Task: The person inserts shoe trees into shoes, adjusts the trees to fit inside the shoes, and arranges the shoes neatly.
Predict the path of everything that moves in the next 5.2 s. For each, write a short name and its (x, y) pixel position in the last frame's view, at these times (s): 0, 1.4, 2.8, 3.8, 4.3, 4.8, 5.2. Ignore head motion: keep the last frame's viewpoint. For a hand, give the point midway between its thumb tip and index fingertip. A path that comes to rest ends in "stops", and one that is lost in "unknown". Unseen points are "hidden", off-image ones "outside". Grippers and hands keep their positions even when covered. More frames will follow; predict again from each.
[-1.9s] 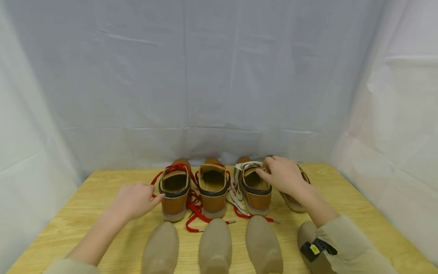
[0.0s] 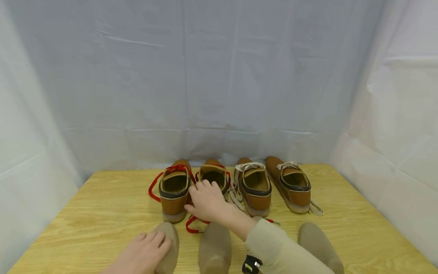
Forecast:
beige shoe tree: (164, 247) (164, 246) (169, 243) (164, 198) (167, 194) (170, 192) (172, 190)
left hand: (167, 256) (169, 251) (168, 247) (156, 206) (159, 199) (162, 194) (165, 191)

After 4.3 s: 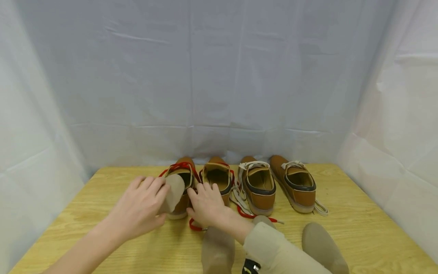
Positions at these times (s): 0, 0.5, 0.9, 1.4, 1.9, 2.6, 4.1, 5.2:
beige shoe tree: (171, 193) (174, 190) (176, 188) (179, 186) (181, 184) (182, 183) (184, 181) (185, 180)
left hand: (163, 197) (166, 192) (169, 189) (173, 184) (174, 183) (174, 183) (178, 179) (179, 177)

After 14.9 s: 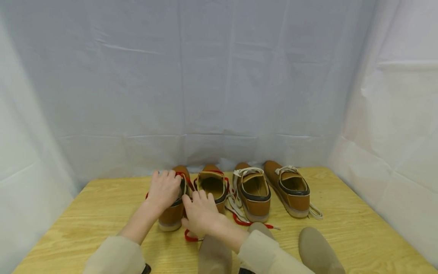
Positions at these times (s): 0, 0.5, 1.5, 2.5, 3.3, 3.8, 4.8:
left hand: (173, 183) (178, 185) (195, 197) (200, 205) stops
right hand: (179, 206) (183, 211) (198, 233) (205, 264) (200, 258) (202, 259) (205, 263)

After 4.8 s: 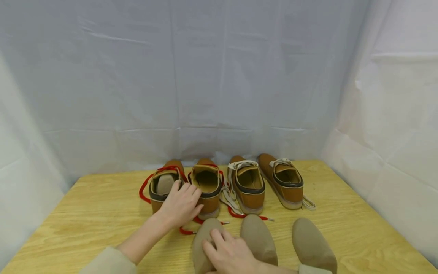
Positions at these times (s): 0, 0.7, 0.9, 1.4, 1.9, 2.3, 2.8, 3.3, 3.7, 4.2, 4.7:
beige shoe tree: (209, 246) (210, 245) (209, 246) (210, 245) (212, 248) (212, 248) (217, 243) (221, 229) (224, 213) (222, 193) (213, 187)
right hand: (200, 256) (196, 248) (194, 246) (194, 251) (200, 244) (200, 251) (205, 240) (211, 226) (214, 211) (215, 194) (207, 187)

